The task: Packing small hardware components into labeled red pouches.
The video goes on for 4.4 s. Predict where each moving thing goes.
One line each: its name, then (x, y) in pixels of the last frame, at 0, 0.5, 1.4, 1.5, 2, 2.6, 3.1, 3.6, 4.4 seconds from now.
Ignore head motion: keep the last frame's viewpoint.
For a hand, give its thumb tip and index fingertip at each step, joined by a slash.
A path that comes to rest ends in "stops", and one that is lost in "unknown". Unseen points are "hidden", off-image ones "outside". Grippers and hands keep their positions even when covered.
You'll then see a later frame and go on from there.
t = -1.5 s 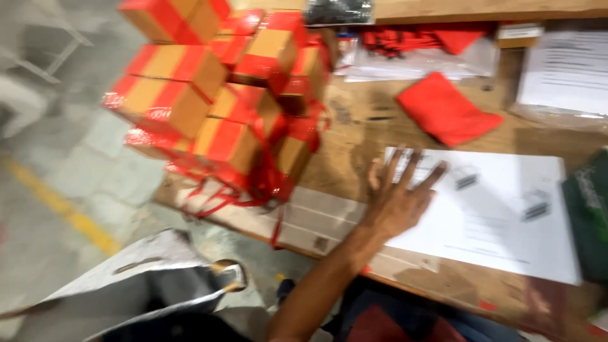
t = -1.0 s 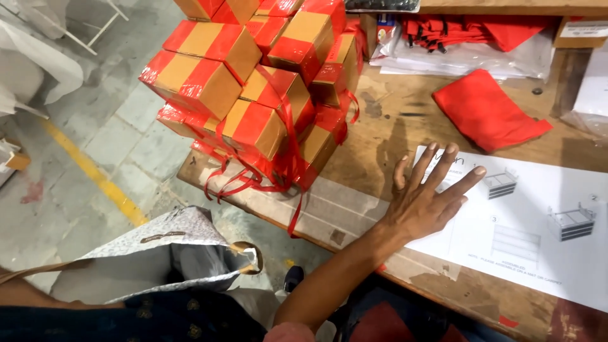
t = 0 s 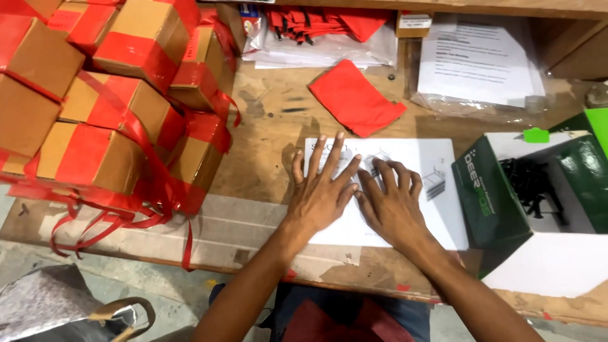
left hand: (355, 184)/(359, 154) (362, 148)/(366, 115) (362, 157)/(365, 122) (362, 158)/(364, 124) (361, 162)/(363, 125) (362, 161)/(364, 125) stops
right hand: (360, 195)/(363, 169) (366, 153)/(370, 124) (367, 166)/(367, 137) stops

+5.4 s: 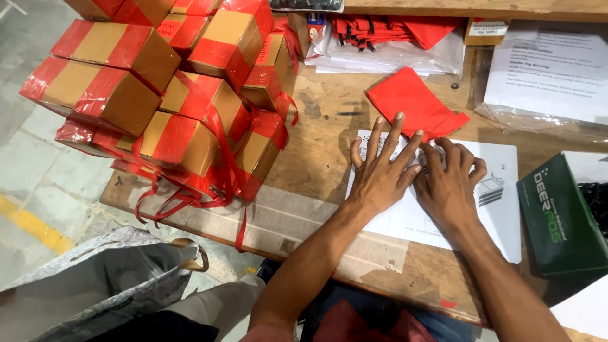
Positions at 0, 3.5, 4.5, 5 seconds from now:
left hand: (418, 168)/(423, 133) (422, 168)/(423, 131) (388, 155)/(387, 139) outside

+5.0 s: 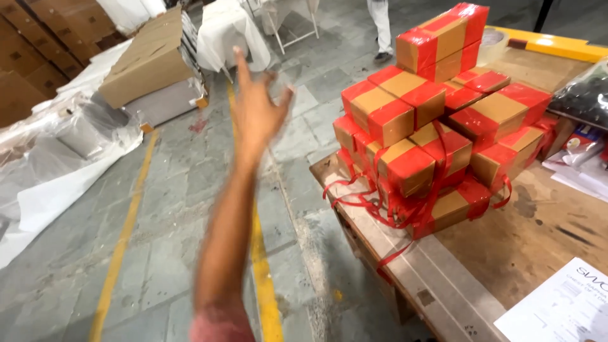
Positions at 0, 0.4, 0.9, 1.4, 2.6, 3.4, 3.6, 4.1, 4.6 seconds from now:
left hand: (291, 94)/(274, 76) (279, 90)/(262, 86) outside outside outside outside outside outside outside

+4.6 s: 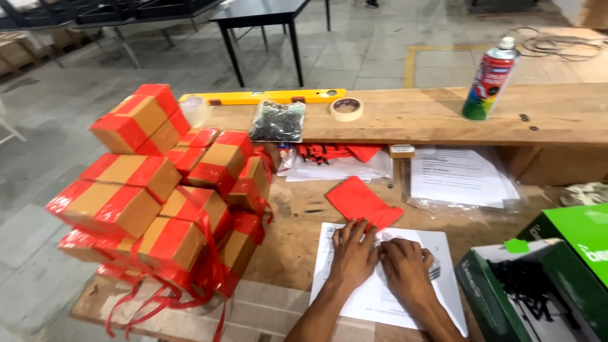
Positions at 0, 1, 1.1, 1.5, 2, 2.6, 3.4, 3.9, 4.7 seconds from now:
right hand: (384, 257)/(383, 245) (386, 260)/(385, 244) (386, 260)/(385, 245) (388, 259)/(387, 242) (388, 261)/(387, 246) (387, 258)/(387, 242) (424, 298)/(425, 254) outside (504, 288)/outside

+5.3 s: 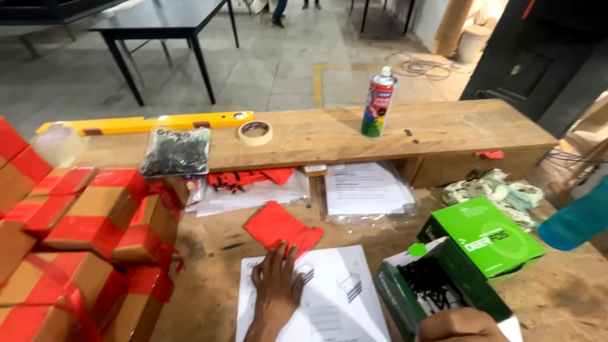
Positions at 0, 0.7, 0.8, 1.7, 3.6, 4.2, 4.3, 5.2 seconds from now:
red fabric pouch: (281, 229) (281, 229) (281, 229) (281, 229) (281, 229) (277, 223) (284, 222) (297, 253)
left hand: (304, 274)/(294, 245) (308, 271)/(298, 239) (308, 271)/(297, 241) (308, 272)/(297, 244) (304, 272)/(294, 247) (296, 278)/(289, 251) (300, 280)/(293, 252) (288, 269)/(285, 248)

